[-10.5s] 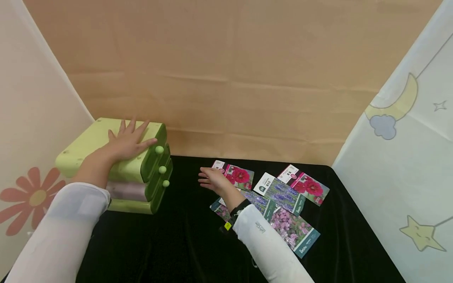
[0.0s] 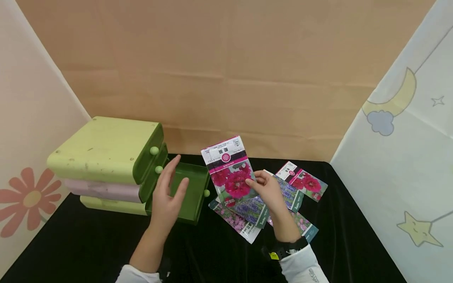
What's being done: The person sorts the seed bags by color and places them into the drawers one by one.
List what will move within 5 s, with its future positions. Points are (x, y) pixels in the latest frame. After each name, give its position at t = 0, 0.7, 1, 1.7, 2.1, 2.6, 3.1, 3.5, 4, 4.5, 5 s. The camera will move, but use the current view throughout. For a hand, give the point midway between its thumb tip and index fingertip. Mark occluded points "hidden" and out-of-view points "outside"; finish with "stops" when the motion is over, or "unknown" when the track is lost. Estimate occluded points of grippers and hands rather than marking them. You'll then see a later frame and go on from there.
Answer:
magenta hollyhock seed packet: (229, 171) (217, 187) (214, 190) (213, 191) (205, 187) (188, 184) (184, 183) (184, 185) (179, 185) (175, 189) (176, 189)
left hand: (186, 168) (213, 189) (211, 190) (207, 191) (197, 189) (183, 190) (180, 191) (178, 191) (171, 192) stops
right hand: (250, 180) (238, 195) (239, 194) (239, 191) (239, 190) (247, 185) (279, 171) (309, 170) (314, 178) (315, 182) (315, 183)

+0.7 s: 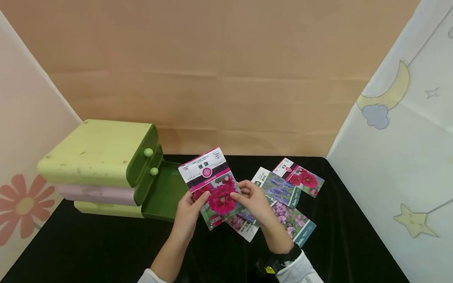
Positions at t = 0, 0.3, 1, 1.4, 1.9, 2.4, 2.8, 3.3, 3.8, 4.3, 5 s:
magenta hollyhock seed packet: (212, 187) (210, 190) (209, 191) (201, 187) (184, 185) (180, 184) (180, 185) (175, 186) (172, 189) stops
left hand: (209, 189) (207, 190) (204, 191) (194, 189) (180, 191) (176, 191) (174, 192) (168, 193) (165, 196) (166, 195) (162, 192)
right hand: (235, 194) (235, 193) (236, 189) (236, 189) (244, 184) (275, 168) (305, 166) (311, 174) (311, 178) (312, 179) (318, 176)

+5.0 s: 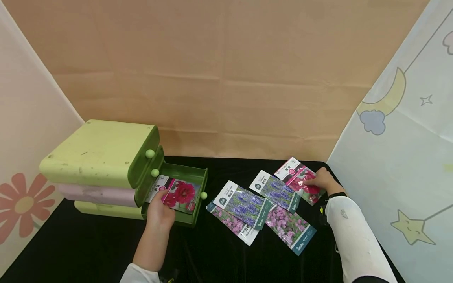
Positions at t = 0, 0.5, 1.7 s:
magenta hollyhock seed packet: (300, 181) (302, 178) (290, 165)
left hand: (163, 193) (165, 191) (177, 178)
right hand: (318, 180) (317, 179) (306, 167)

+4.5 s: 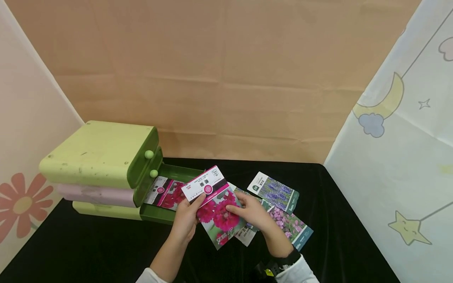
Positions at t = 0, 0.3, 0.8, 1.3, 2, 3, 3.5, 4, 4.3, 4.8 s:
magenta hollyhock seed packet: (214, 207) (215, 208) (214, 208) (205, 202) (182, 190) (176, 190) (173, 190) (174, 189) (175, 186) (173, 190)
left hand: (205, 194) (206, 195) (206, 195) (194, 191) (169, 192) unknown
right hand: (229, 202) (229, 204) (228, 204) (236, 196) (218, 202) (206, 204) (204, 200) stops

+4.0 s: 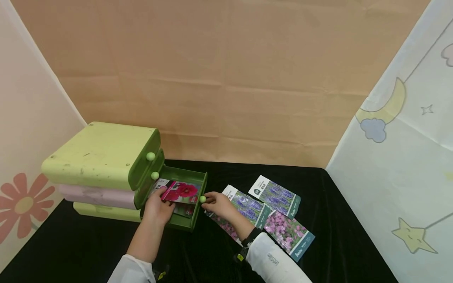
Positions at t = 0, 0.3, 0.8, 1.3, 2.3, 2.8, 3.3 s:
left hand: (162, 191) (162, 189) (161, 192) (183, 193) (114, 132) (97, 128) (104, 133)

